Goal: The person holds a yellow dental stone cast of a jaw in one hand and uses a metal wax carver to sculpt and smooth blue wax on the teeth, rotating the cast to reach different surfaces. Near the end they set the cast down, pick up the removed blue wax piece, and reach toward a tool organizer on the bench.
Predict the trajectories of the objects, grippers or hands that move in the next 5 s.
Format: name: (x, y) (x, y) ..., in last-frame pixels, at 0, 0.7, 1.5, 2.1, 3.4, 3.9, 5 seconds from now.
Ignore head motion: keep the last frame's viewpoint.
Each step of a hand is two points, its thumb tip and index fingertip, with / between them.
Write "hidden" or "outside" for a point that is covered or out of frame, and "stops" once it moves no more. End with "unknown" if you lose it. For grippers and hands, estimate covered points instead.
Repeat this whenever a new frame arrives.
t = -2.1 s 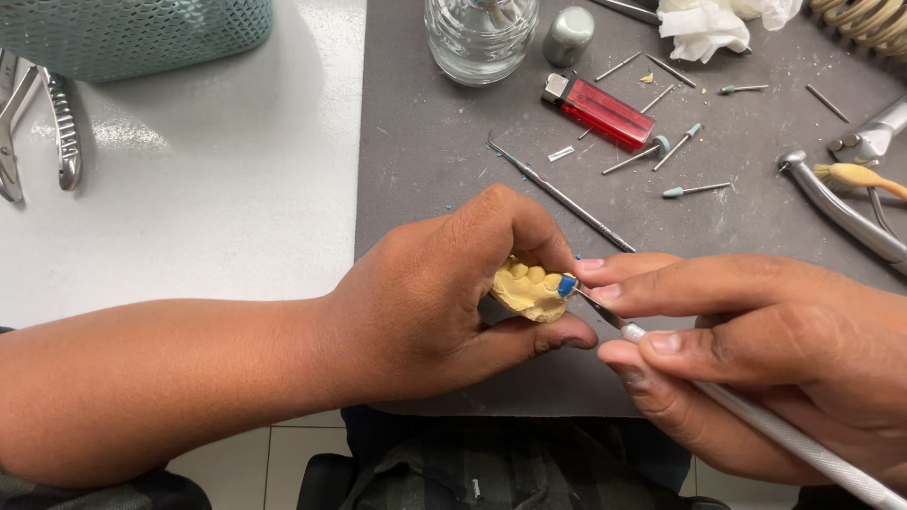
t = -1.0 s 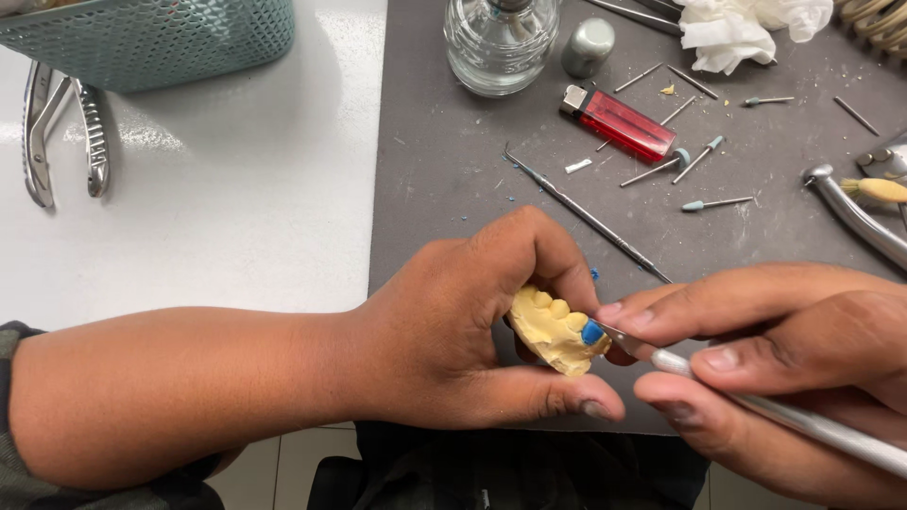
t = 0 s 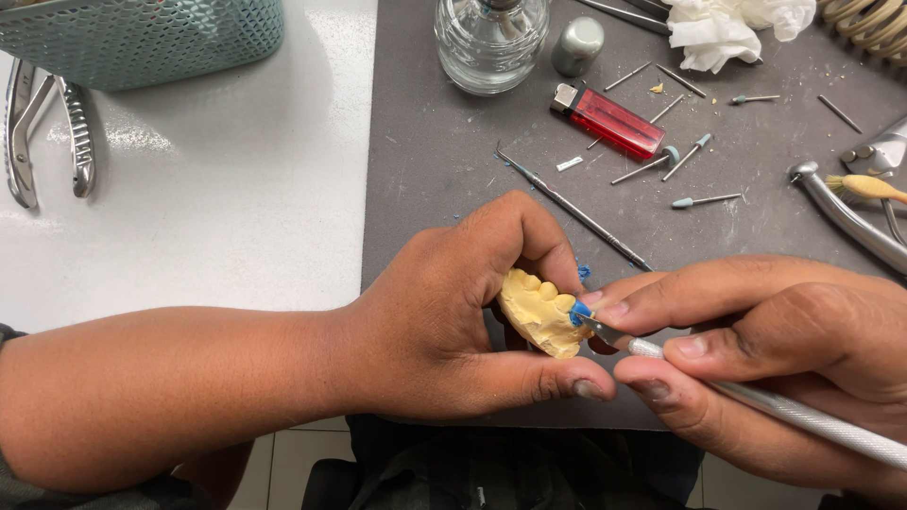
yellow dental cast with blue wax tooth: (544, 313) (538, 310) (528, 311) (526, 314) (518, 319) (511, 320) (510, 319)
metal wax carving knife: (751, 397) (751, 399) (748, 406) (743, 414) (740, 410) (731, 423) (725, 422)
left hand: (593, 411)/(557, 282) (589, 406)/(550, 282) (596, 418)/(544, 284) (593, 423)/(541, 286) (572, 443)/(526, 282) (566, 446)/(523, 284) (563, 443)/(520, 282)
right hand: (653, 373)/(685, 330) (645, 367)/(684, 329) (634, 370)/(685, 329) (636, 378)/(678, 336) (622, 380)/(673, 335) (615, 395)/(658, 348) (623, 398)/(661, 349)

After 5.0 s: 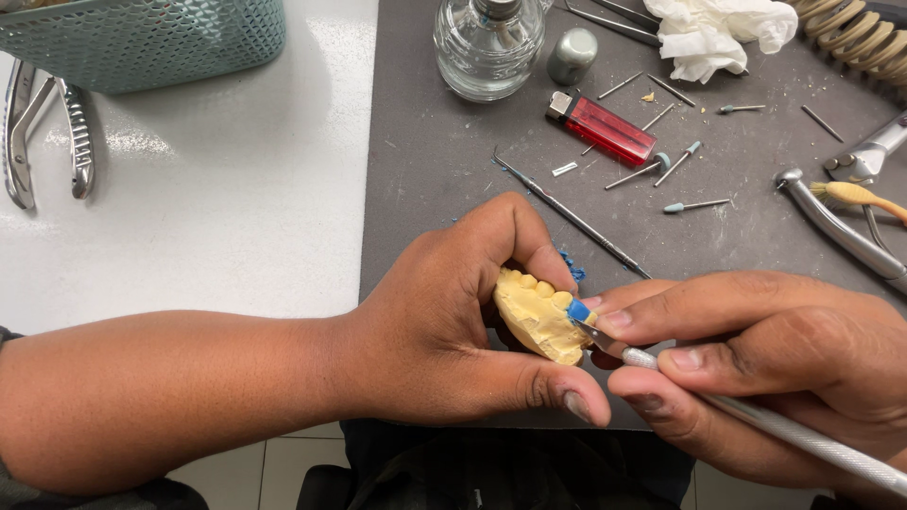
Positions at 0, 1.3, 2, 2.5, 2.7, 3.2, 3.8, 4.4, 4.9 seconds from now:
yellow dental cast with blue wax tooth: (541, 316) (539, 323) (539, 326) (539, 324) (540, 324) (521, 292) (507, 214) (533, 286) (534, 251)
metal wax carving knife: (748, 412) (749, 412) (747, 414) (748, 416) (755, 423) (833, 305) outside outside outside
left hand: (598, 430)/(547, 282) (594, 443)/(550, 291) (590, 445)/(546, 297) (594, 440)/(548, 293) (598, 434)/(548, 289) (556, 346)/(542, 240) (532, 263)/(571, 176) (571, 327)/(585, 282) (568, 288)/(583, 245)
right hand: (647, 393)/(685, 344) (648, 398)/(689, 347) (650, 402)/(691, 352) (654, 405)/(692, 359) (644, 398)/(686, 352) (736, 256)/(728, 250) (876, 60)/(807, 121) unknown

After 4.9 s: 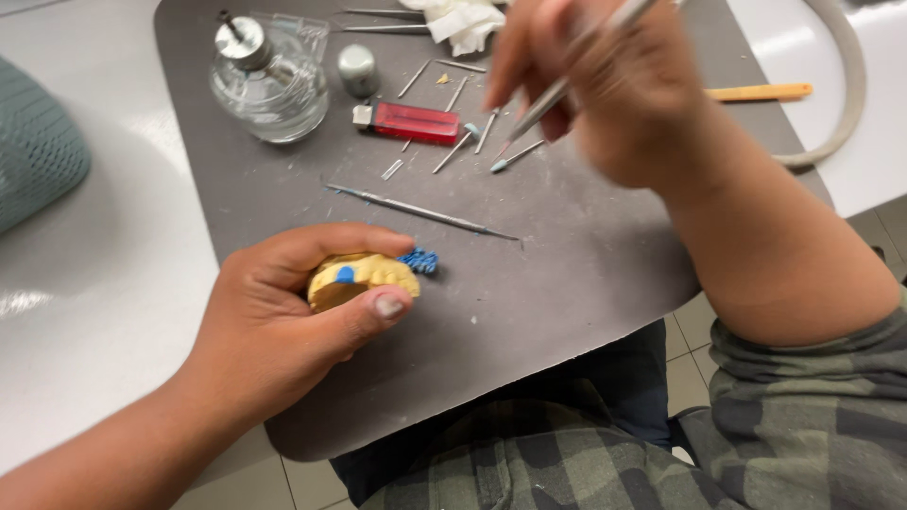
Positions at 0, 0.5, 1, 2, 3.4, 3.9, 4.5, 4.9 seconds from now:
yellow dental cast with blue wax tooth: (360, 279) (359, 273) (349, 259) (366, 256) (368, 288) (367, 305) (378, 312) (376, 314)
metal wax carving knife: (584, 60) (535, 143) (542, 132) (547, 134) (555, 270) (543, 340) (521, 369) (516, 380)
left hand: (400, 299)/(407, 255) (396, 292)/(402, 247) (384, 274)/(383, 238) (396, 281)/(391, 220) (413, 308)/(387, 252) (396, 306)/(384, 264) (397, 319)/(381, 267) (402, 320)/(375, 270)
right hand: (551, 19)/(532, 79) (460, 134)/(447, 117) (475, 127)/(466, 118) (488, 122)/(468, 113) (464, 283)/(459, 246) (460, 333)/(439, 302) (448, 367)/(429, 340) (441, 374)/(427, 344)

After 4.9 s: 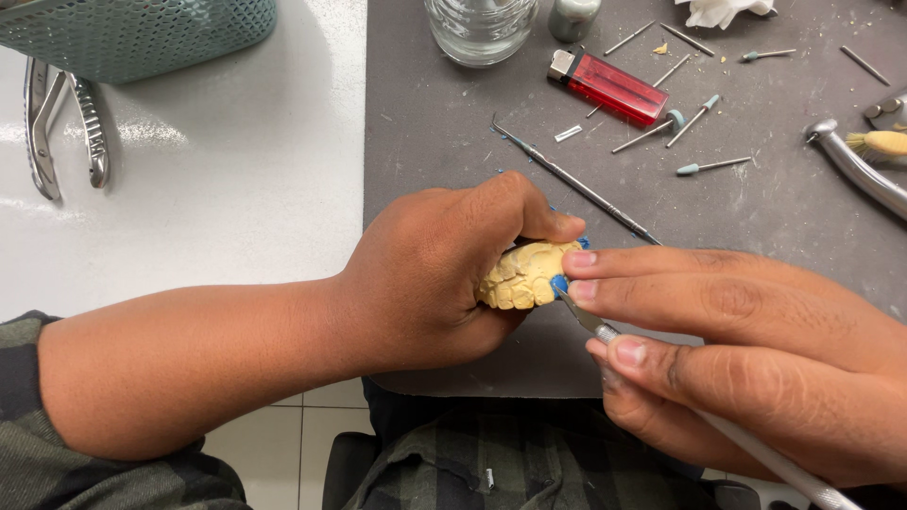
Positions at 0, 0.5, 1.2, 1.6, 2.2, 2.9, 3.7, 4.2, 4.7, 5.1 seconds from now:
yellow dental cast with blue wax tooth: (527, 276) (526, 274) (525, 274) (527, 279) (527, 281) (526, 282) (527, 266) (520, 235) (523, 235) (537, 244)
metal wax carving knife: (716, 424) (707, 431) (692, 438) (700, 444) (690, 445) (699, 430) (817, 302) (830, 252) (813, 244) (831, 208)
left hand: (545, 292)/(554, 232) (552, 290)/(540, 234) (558, 288)/(538, 229) (559, 288)/(545, 229) (557, 291)/(553, 229) (554, 285)/(543, 231) (580, 303)/(595, 252) (547, 253)/(566, 226) (509, 222)/(557, 194) (502, 146)/(594, 225)
right hand: (595, 371)/(619, 341) (590, 389)/(613, 343) (581, 388)/(612, 347) (588, 400)/(619, 355) (584, 394)/(617, 357) (604, 383)/(620, 346) (697, 235)/(704, 217) outside/(753, 191) (722, 235)/(753, 181) (746, 221)/(741, 181)

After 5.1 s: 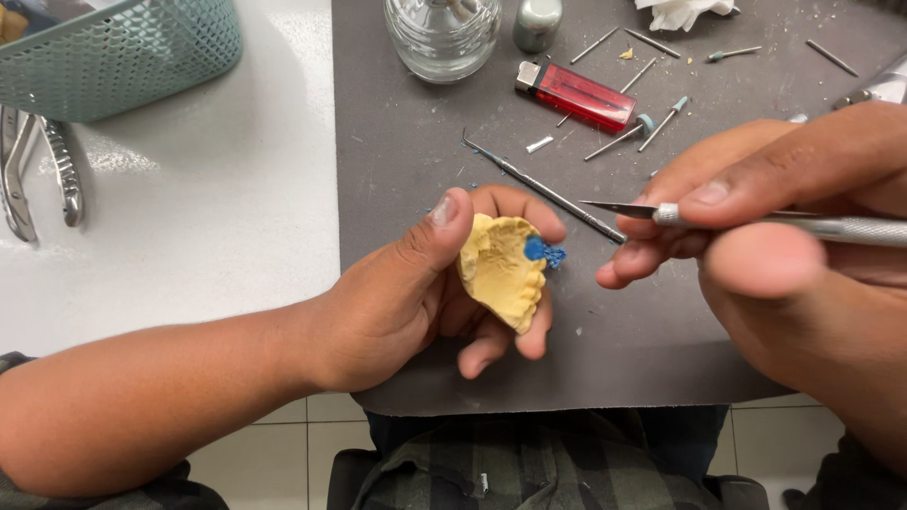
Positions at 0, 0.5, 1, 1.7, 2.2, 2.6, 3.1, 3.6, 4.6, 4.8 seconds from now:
yellow dental cast with blue wax tooth: (502, 269) (483, 278) (479, 274) (480, 287) (486, 288) (479, 278) (476, 286) (479, 281) stops
metal wax carving knife: (787, 225) (708, 296) (716, 372) (581, 325) (560, 315) (674, 370) (654, 370) (660, 374) (640, 371) (647, 368)
left hand: (455, 175)/(561, 244) (453, 194)/(525, 266) (453, 183)/(521, 266) (465, 206)/(524, 280) (477, 217)/(515, 279) (458, 198)/(510, 271) (461, 211)/(506, 276) (452, 215)/(508, 279) (460, 209)/(505, 282) (451, 210)/(505, 282)
right hand: (703, 242)/(699, 198) (625, 295)/(649, 246) (615, 325)/(586, 290) (578, 368)/(574, 332) (567, 350)/(595, 333) (609, 331)/(579, 289) (589, 342)/(588, 327) (584, 351)/(597, 328) (577, 345)/(603, 334) (590, 344)/(606, 332)

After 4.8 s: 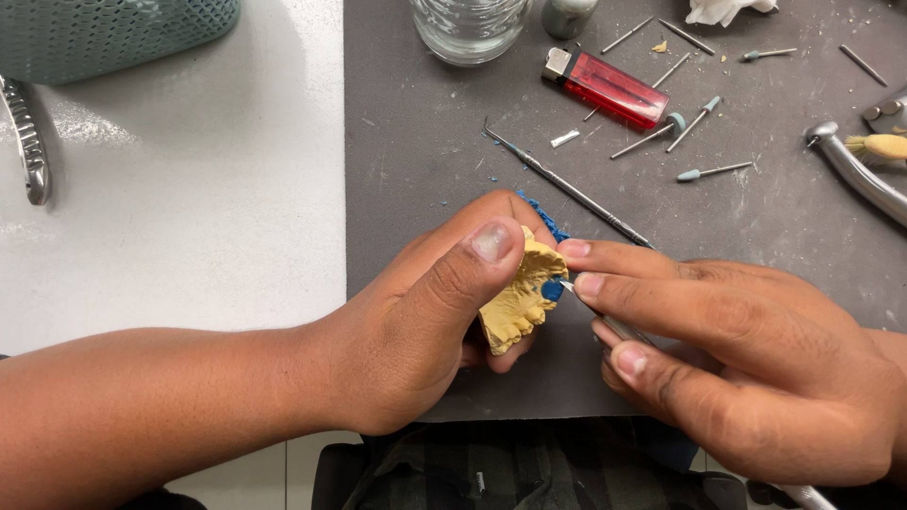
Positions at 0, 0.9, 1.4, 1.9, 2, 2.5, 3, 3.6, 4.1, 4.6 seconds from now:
yellow dental cast with blue wax tooth: (522, 292) (517, 295) (520, 286) (480, 241) (482, 247) (553, 222) (597, 241) (591, 227) (577, 216) (578, 219)
metal wax carving knife: (697, 397) (697, 405) (734, 408) outside outside outside outside (808, 345) (781, 343) (803, 323)
left hand: (499, 215)/(543, 295) (493, 212)/(540, 292) (490, 200)/(546, 269) (424, 135)/(534, 223) (424, 142)/(537, 232) (496, 168)/(587, 166) (547, 276)/(611, 151) (563, 273)/(610, 161) (559, 261)/(594, 170) (567, 261)/(599, 179)
right hand: (630, 365)/(652, 355) (624, 363)/(661, 367) (625, 352)/(614, 313) (751, 199)/(774, 166) (750, 193)/(762, 160) outside/(756, 166) (848, 221)/outside (708, 261)/(652, 216) (678, 268)/(650, 239) (660, 273)/(690, 231)

